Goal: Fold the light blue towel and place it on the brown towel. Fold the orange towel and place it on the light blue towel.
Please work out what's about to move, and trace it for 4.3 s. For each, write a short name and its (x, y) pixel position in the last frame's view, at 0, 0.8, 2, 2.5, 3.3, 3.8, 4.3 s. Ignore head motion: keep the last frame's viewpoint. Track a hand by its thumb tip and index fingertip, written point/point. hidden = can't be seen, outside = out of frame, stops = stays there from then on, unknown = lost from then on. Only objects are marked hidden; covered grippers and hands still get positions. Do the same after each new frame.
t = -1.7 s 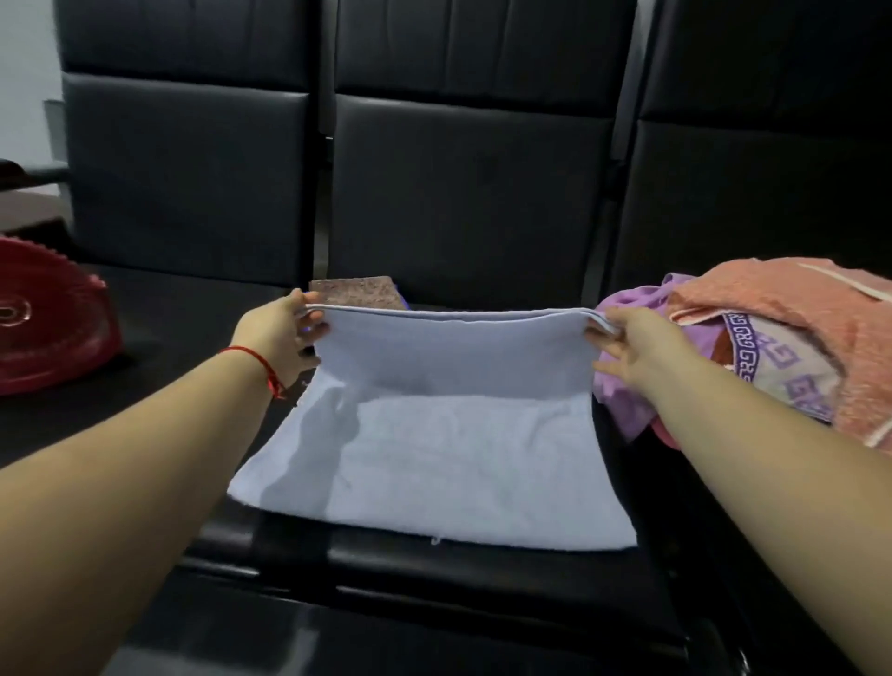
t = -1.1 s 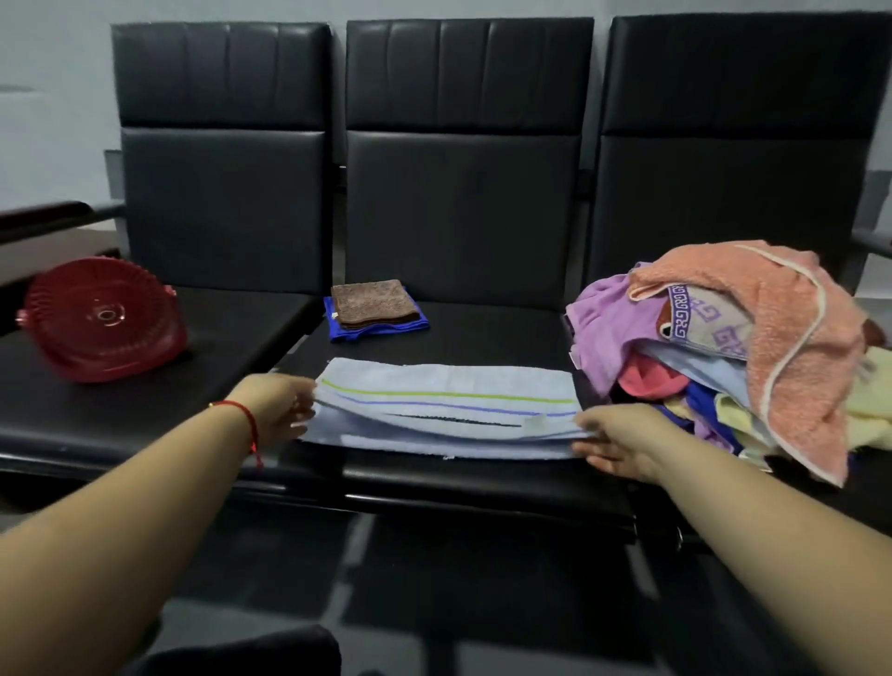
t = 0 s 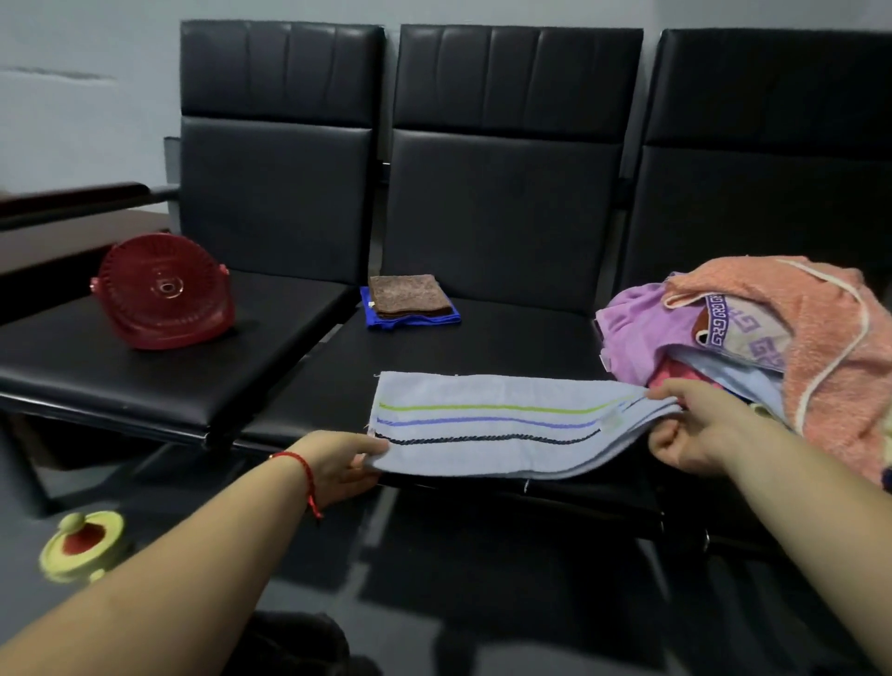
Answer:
light blue towel: (502, 425) (423, 429) (447, 353) (417, 275) (403, 307) stops
left hand: (389, 454)/(388, 453) (377, 428)/(370, 440) (400, 352)/(411, 325) (381, 279)/(384, 253) (366, 315)/(353, 290) (628, 292)/(613, 267) (824, 324)/(805, 300)
right hand: (641, 407)/(663, 402) (427, 398)/(437, 399) (485, 350)/(475, 316) (448, 267)/(441, 241) (434, 316)/(438, 297) (654, 312)/(651, 290) (824, 341)/(842, 332)

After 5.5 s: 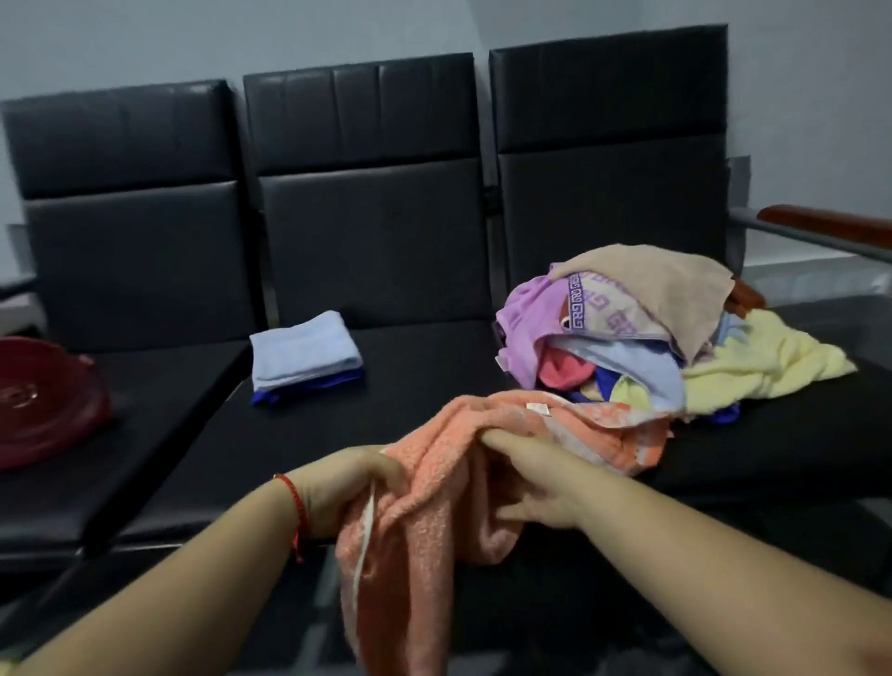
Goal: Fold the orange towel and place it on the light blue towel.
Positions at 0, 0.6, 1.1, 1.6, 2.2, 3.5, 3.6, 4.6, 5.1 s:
orange towel: (453, 488) (407, 491) (394, 533) (394, 550) (411, 542) (438, 533) (437, 538) (452, 529) (419, 447)
left hand: (405, 500)/(445, 476) (440, 519)/(414, 546) (419, 489)/(399, 495) (409, 516)/(428, 482) (346, 436)/(339, 419) (437, 458)/(443, 448) (423, 439)/(429, 433) (327, 413)/(320, 394) (183, 287)/(186, 250)
right hand: (466, 438)/(464, 437) (413, 521)/(402, 489) (396, 532)/(412, 538) (450, 482)/(450, 471) (533, 473)/(548, 469) (441, 433)/(430, 444) (436, 441)/(425, 435) (554, 427)/(556, 409) (597, 263)/(570, 226)

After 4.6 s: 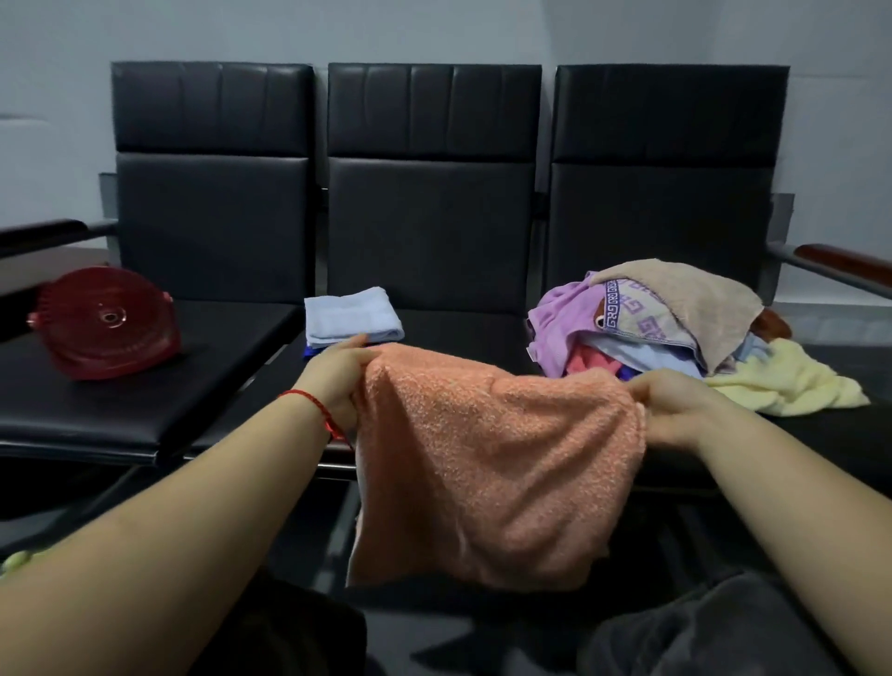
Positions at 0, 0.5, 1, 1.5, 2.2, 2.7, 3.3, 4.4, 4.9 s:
orange towel: (491, 467) (479, 387) (460, 430) (482, 438) (445, 444) (442, 431) (442, 419) (430, 414) (433, 383)
left hand: (391, 359)/(389, 342) (310, 229)/(310, 201) (271, 244)/(266, 220) (272, 283)/(273, 310) (406, 413)/(373, 367) (407, 367)/(383, 348) (389, 353)/(368, 347) (333, 461)/(339, 462) (326, 366)/(335, 387)
right hand: (587, 397)/(591, 384) (651, 254)/(631, 222) (649, 266)/(642, 268) (649, 280)/(623, 292) (485, 410)/(525, 375) (464, 364)/(483, 345) (491, 414)/(501, 371) (547, 451)/(549, 449) (543, 387)/(541, 385)

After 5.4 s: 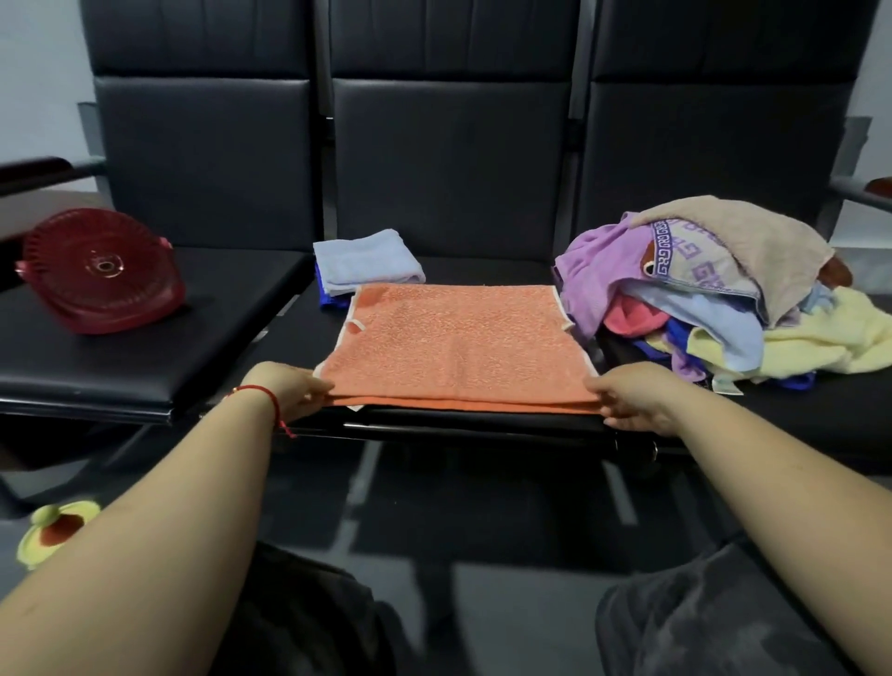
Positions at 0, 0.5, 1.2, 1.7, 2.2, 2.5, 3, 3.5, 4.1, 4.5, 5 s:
orange towel: (457, 348) (460, 346) (461, 347) (486, 329) (508, 456) (496, 395) (482, 416) (459, 327) (464, 358) (463, 362) (457, 364)
left hand: (331, 389)/(330, 382) (332, 373)/(335, 379) (334, 381)/(333, 389) (320, 264)/(331, 269) (298, 286)/(316, 279) (304, 320)/(314, 320) (311, 277)/(322, 272) (327, 214)/(324, 205) (314, 345)/(325, 343) (343, 385)/(337, 402) (342, 401)/(333, 398)
right hand: (581, 382)/(589, 389) (581, 385)/(589, 396) (594, 374)/(587, 388) (668, 232)/(669, 239) (696, 277)/(695, 278) (691, 306)/(702, 310) (628, 257)/(626, 260) (581, 220)/(578, 213) (594, 342)/(592, 337) (578, 375)/(594, 384) (569, 329)/(569, 321)

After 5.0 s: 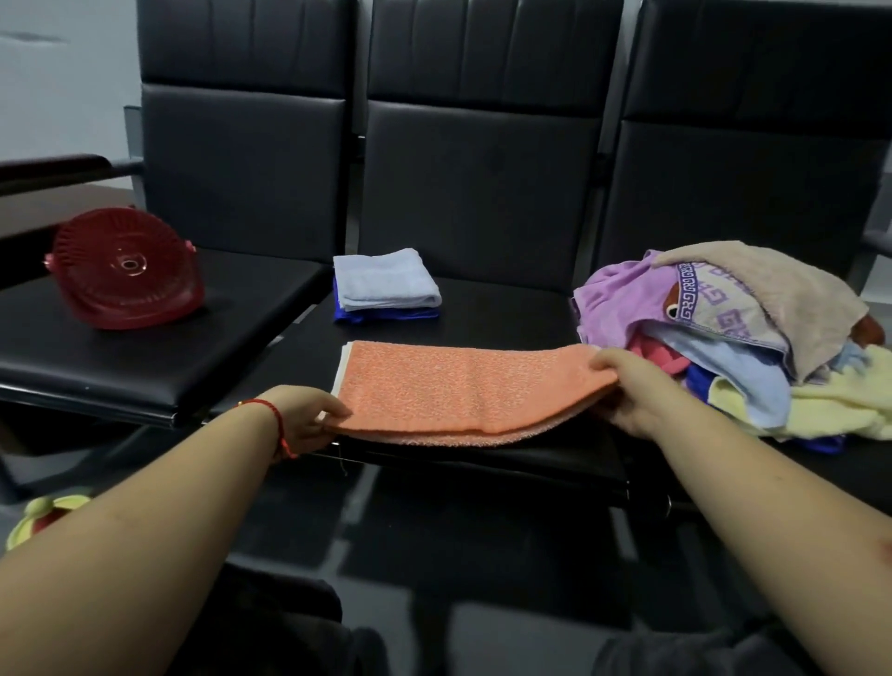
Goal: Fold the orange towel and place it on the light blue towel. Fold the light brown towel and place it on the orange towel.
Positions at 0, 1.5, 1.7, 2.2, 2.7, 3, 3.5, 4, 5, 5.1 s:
orange towel: (467, 393) (423, 387) (419, 352) (387, 259) (387, 278) (385, 268) stops
light brown towel: (787, 293) (787, 293) (787, 293) (787, 293) (787, 293) (787, 293) (787, 293) (772, 282) (705, 196) (647, 215)
left hand: (346, 423)/(338, 419) (371, 404)/(374, 357) (379, 366)/(372, 324) (351, 268)/(347, 237) (357, 268)/(351, 255) (470, 283)/(471, 270) (733, 306)/(740, 285) (765, 314)/(753, 298) (732, 75)/(751, 96) (665, 85)/(680, 106)
right hand: (585, 368)/(586, 359) (445, 373)/(467, 372) (449, 335)/(461, 329) (410, 236)/(425, 235) (421, 273)/(440, 260) (533, 296)/(539, 278) (802, 309)/(814, 298) (804, 306)/(800, 315) (812, 110)/(793, 140) (754, 128)/(739, 158)

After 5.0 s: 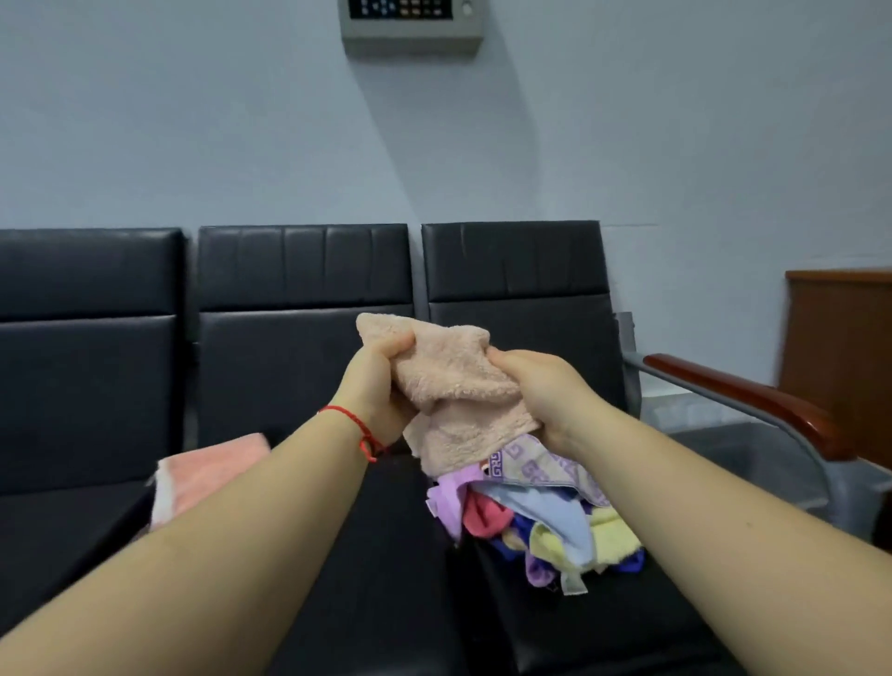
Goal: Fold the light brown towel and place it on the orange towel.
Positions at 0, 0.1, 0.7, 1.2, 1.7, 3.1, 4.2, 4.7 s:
light brown towel: (457, 390) (413, 418) outside outside outside (324, 640) (330, 643) (327, 656)
left hand: (420, 333)/(441, 340) (367, 353)/(390, 357) outside/(285, 661) outside outside (197, 640)/(213, 608) outside outside
right hand: (475, 350)/(471, 370) (440, 370)/(437, 390) outside outside (444, 652)/(444, 660) (430, 553)/(423, 554) (451, 597)/(443, 563) (449, 611)/(445, 587)

